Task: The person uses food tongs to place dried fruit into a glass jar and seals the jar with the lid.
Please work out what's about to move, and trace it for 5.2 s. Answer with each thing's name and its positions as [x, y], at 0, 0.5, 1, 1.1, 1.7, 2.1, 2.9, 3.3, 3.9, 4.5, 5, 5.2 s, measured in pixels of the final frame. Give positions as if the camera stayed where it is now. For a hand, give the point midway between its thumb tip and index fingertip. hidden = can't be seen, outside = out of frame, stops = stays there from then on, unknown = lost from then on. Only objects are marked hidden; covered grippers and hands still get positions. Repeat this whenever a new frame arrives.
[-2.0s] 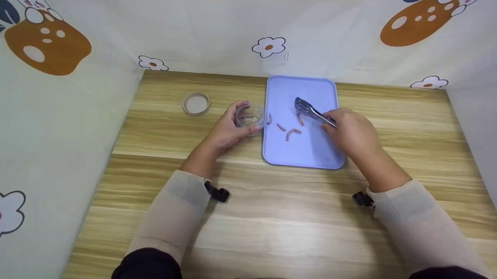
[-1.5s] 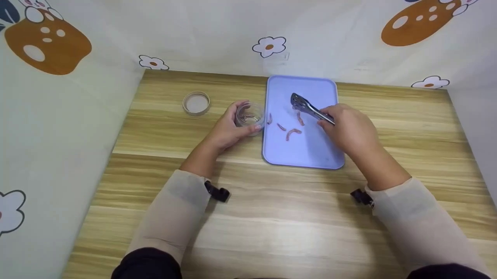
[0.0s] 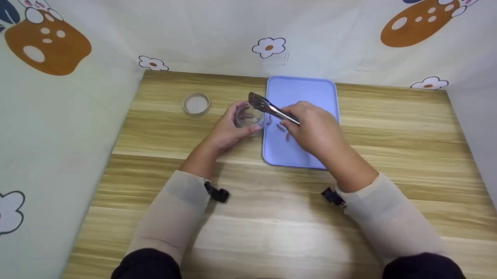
metal food tongs: [273, 109] [267, 111] [267, 111] [267, 111] [278, 108] [293, 110] [315, 114] [318, 117] [322, 122] [326, 122] [329, 121] [330, 121]
right hand: [278, 122] [271, 122] [271, 122] [271, 122] [281, 116] [296, 118] [319, 123] [323, 126] [328, 132] [331, 132] [334, 134] [335, 133]

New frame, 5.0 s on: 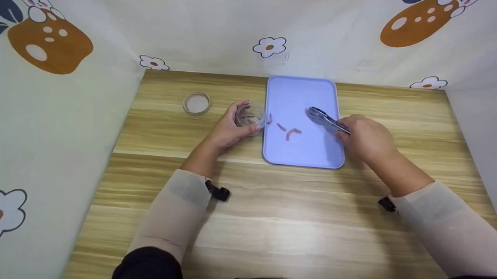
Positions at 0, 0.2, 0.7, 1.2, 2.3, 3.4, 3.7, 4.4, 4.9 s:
metal food tongs: [329, 120] [330, 120] [332, 115] [324, 114] [292, 110] [268, 117] [268, 117] [288, 118] [300, 122]
dried fruit strip: [307, 112] [308, 112] [308, 106] [300, 104] hidden hidden hidden hidden hidden
right hand: [334, 133] [335, 132] [336, 127] [328, 126] [298, 121] [272, 125] [273, 125] [293, 125] [307, 131]

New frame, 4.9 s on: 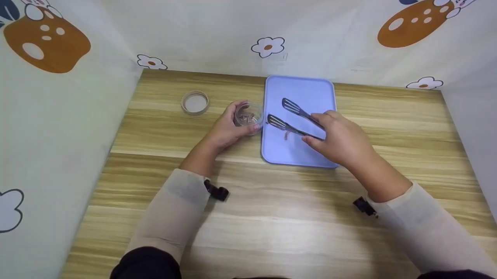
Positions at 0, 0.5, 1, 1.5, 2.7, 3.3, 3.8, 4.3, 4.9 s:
metal food tongs: [298, 122] [306, 131] [308, 136] [314, 134] [323, 135] [323, 130] [319, 126] [310, 119] [294, 112]
curved dried fruit strip: [287, 135] [287, 135] [287, 135] [305, 139] [312, 139] [312, 135] [308, 129] [298, 123] [281, 116]
right hand: [305, 130] [312, 140] [314, 145] [318, 144] [329, 145] [330, 141] [324, 136] [316, 130] [299, 122]

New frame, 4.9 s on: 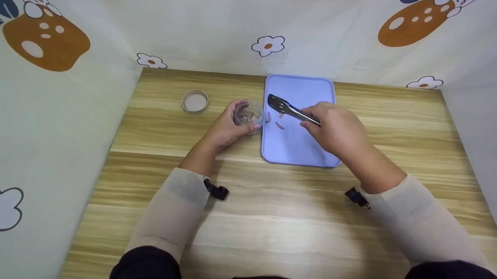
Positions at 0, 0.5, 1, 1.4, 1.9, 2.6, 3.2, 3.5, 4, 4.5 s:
metal food tongs: [294, 111] [278, 105] [268, 106] [266, 106] [266, 107] [279, 109] [293, 115] [296, 119] [298, 125] [302, 123]
curved dried fruit strip: [281, 115] [263, 110] [254, 111] hidden hidden hidden hidden hidden hidden hidden
right hand: [299, 121] [282, 115] [272, 116] [269, 117] [271, 115] [284, 118] [298, 124] [300, 127] [304, 133] [308, 133]

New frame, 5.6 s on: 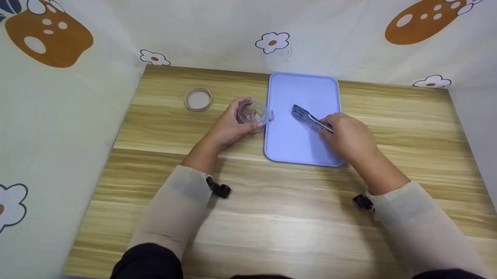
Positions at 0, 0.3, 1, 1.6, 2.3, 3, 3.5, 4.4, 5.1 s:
metal food tongs: [313, 119] [314, 118] [313, 112] [301, 108] [279, 113] [284, 107] [300, 106] [296, 116] [302, 113]
small dried fruit strip: [272, 116] [272, 116] [272, 116] [272, 116] [272, 116] [272, 116] [272, 116] [272, 116] [282, 108]
right hand: [319, 131] [320, 130] [319, 124] [306, 121] [283, 125] [289, 115] [304, 115] [303, 126] [310, 125]

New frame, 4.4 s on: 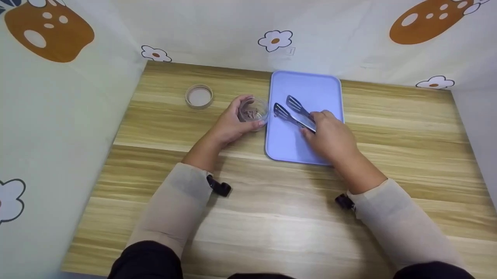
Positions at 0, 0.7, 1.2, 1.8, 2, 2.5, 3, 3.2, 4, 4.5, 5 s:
metal food tongs: [298, 115] [303, 112] [304, 111] [302, 113] [302, 113] [303, 112] [302, 107] [300, 106] [284, 110] [282, 109] [296, 103]
small dried fruit strip: [275, 115] [284, 107] [285, 106] [284, 105] [283, 105] [282, 104] [280, 98] [276, 95] hidden hidden hidden
right hand: [304, 125] [312, 124] [312, 124] [309, 123] [309, 123] [309, 123] [308, 119] [306, 117] [289, 119] [287, 119] [302, 112]

